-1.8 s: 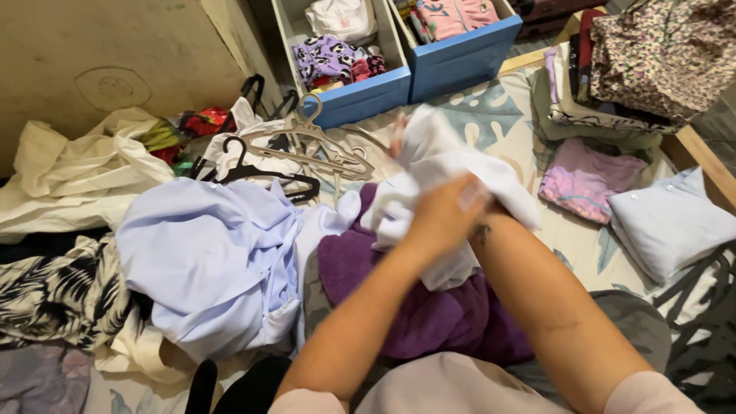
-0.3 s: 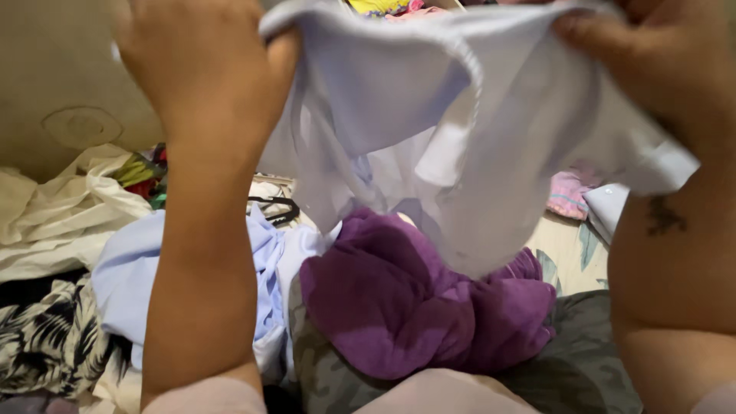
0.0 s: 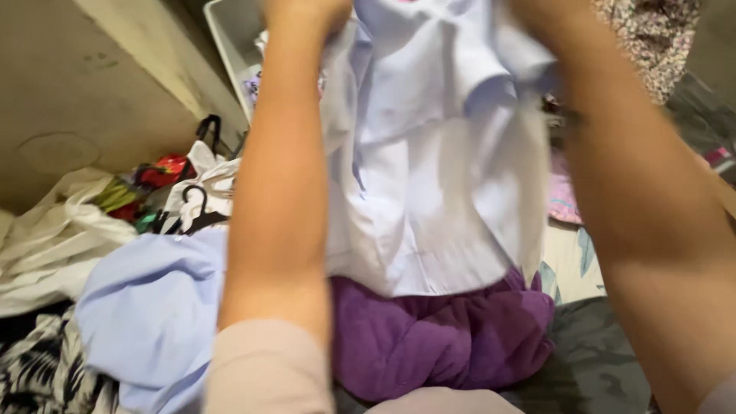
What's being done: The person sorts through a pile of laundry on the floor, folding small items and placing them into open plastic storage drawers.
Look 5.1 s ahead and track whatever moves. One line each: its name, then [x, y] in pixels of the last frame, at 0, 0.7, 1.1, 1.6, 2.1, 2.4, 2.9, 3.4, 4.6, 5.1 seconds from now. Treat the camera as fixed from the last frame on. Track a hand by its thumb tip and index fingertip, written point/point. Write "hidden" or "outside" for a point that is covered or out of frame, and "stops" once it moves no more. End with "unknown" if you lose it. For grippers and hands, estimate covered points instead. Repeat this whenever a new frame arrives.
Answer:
pale blue button-up shirt: [431, 155] [400, 164] [408, 163] [458, 117] [413, 50] [419, 177] [412, 184] [375, 182] [378, 172] [376, 180]
right hand: [470, 18]/outside [378, 224]/[370, 185] [414, 195]/[403, 193] [552, 49]/[536, 45] outside/[541, 5] [505, 202]/[518, 201] [438, 240]/[419, 220] [417, 228]/[408, 214] [381, 234]/[393, 205] [395, 227]/[396, 202]

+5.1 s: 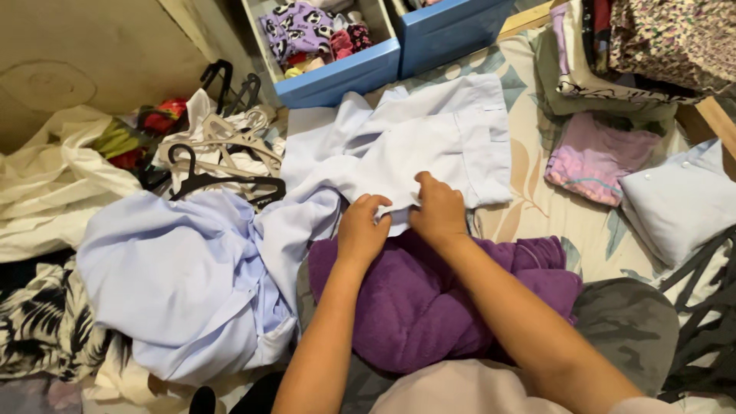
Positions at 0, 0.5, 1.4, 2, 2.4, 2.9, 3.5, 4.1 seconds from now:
pale blue button-up shirt: [397, 149] [400, 159] [419, 171] [416, 177] [415, 181] [416, 162] [418, 175] [427, 139]
left hand: [389, 214]/[388, 207] [392, 260]/[396, 225] [420, 257]/[420, 235] [394, 159]/[391, 146] [389, 125]/[371, 103] [359, 128]/[353, 116] [360, 112]/[346, 106] [374, 58]/[371, 51]
right hand: [413, 206]/[418, 177] [475, 184]/[491, 173] [520, 219]/[538, 198] [501, 157]/[499, 138] [478, 83]/[484, 93] [514, 98]/[524, 95] [501, 143]/[512, 129] [513, 80]/[512, 79]

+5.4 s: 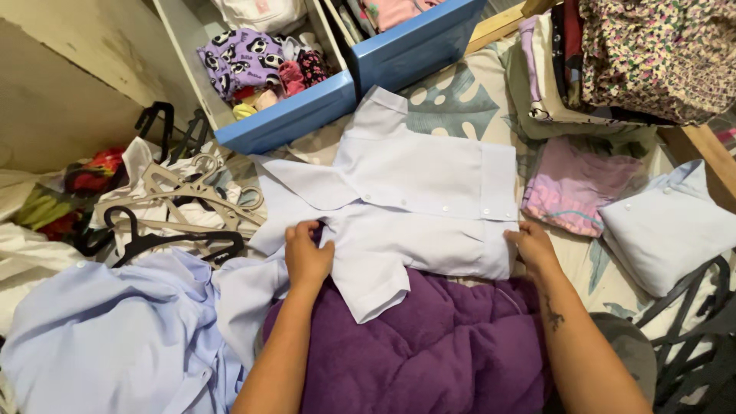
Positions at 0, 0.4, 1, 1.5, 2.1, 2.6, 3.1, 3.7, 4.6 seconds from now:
pale blue button-up shirt: [397, 201] [412, 203] [425, 190] [441, 185] [488, 101] [422, 213] [440, 211] [455, 217] [458, 229]
left hand: [329, 240]/[315, 226] [393, 224]/[388, 189] [389, 207]/[388, 180] [378, 181]/[379, 166] [340, 101]/[346, 82] [357, 201]/[352, 191] [453, 167]/[443, 133] [450, 156]/[447, 144] [474, 148]/[472, 133]
right hand: [507, 229]/[506, 225] [504, 212]/[502, 209] [515, 191]/[519, 178] [545, 156]/[548, 141] [611, 168]/[656, 96] [494, 314]/[473, 299] [456, 302]/[464, 258] [468, 297]/[466, 273] [518, 281]/[532, 268]

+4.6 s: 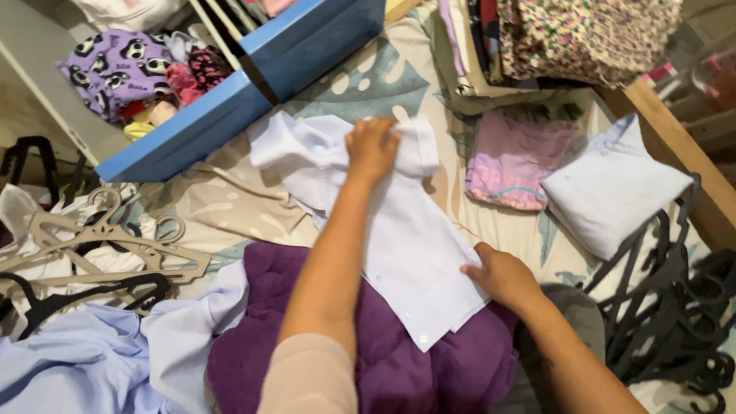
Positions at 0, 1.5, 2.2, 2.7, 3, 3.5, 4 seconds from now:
pale blue button-up shirt: [397, 224] [384, 223] [345, 130] [310, 129] [359, 148] [388, 208] [392, 204]
left hand: [399, 136]/[394, 120] [362, 207]/[381, 186] [278, 125]/[265, 68] [266, 88]/[266, 63] [338, 210]/[359, 177] [381, 295]/[400, 263] [396, 278]/[418, 253]
right hand: [463, 267]/[476, 250] [405, 194]/[408, 172] [410, 110]/[389, 67] [338, 69]/[335, 51] [406, 215]/[410, 200] [448, 272]/[423, 267] [420, 175]/[429, 166]

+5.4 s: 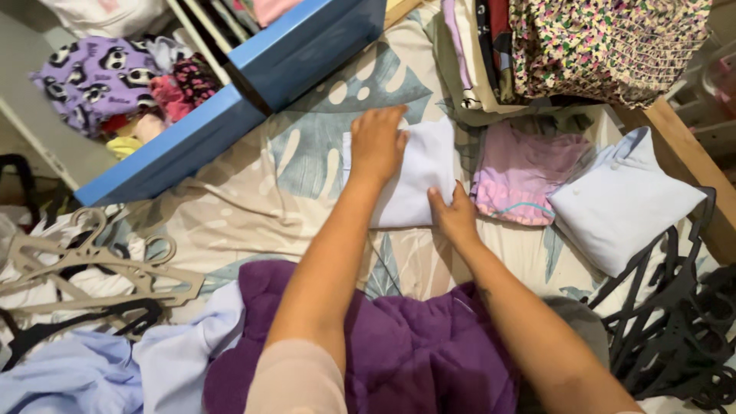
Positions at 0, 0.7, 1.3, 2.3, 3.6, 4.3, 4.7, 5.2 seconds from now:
pale blue button-up shirt: [408, 175] [465, 182] [629, 188] hidden outside stops
pale lavender-blue shirt: [184, 351] [184, 351] [184, 351] [187, 329] [440, 320] [394, 331] [418, 389] [415, 358]
left hand: [407, 133]/[402, 106] [444, 181]/[427, 167] [575, 183]/[565, 147] [176, 374]/[175, 373] outside [428, 403]/[428, 371] [416, 359]/[411, 301] [349, 303]/[364, 292]
right hand: [429, 190]/[441, 178] [487, 214]/[495, 186] [666, 210]/[712, 213] [206, 329]/[211, 313] outside [432, 308]/[475, 266] [478, 345]/[475, 339] [474, 232]/[483, 215]

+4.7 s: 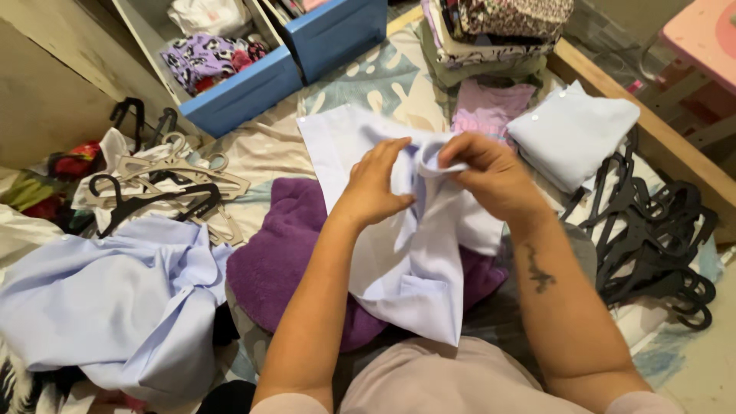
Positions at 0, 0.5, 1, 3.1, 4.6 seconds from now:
pale lavender-blue shirt: [414, 224] [409, 178] [366, 187] [342, 93] [323, 128]
left hand: [412, 197]/[407, 142] [365, 121]/[376, 125] [291, 74]/[304, 62] [217, 100]/[222, 76] [255, 109]/[268, 91]
right hand: [456, 180]/[451, 161] [439, 57]/[442, 41] [351, 178]/[340, 175] outside [412, 57]/[400, 61]

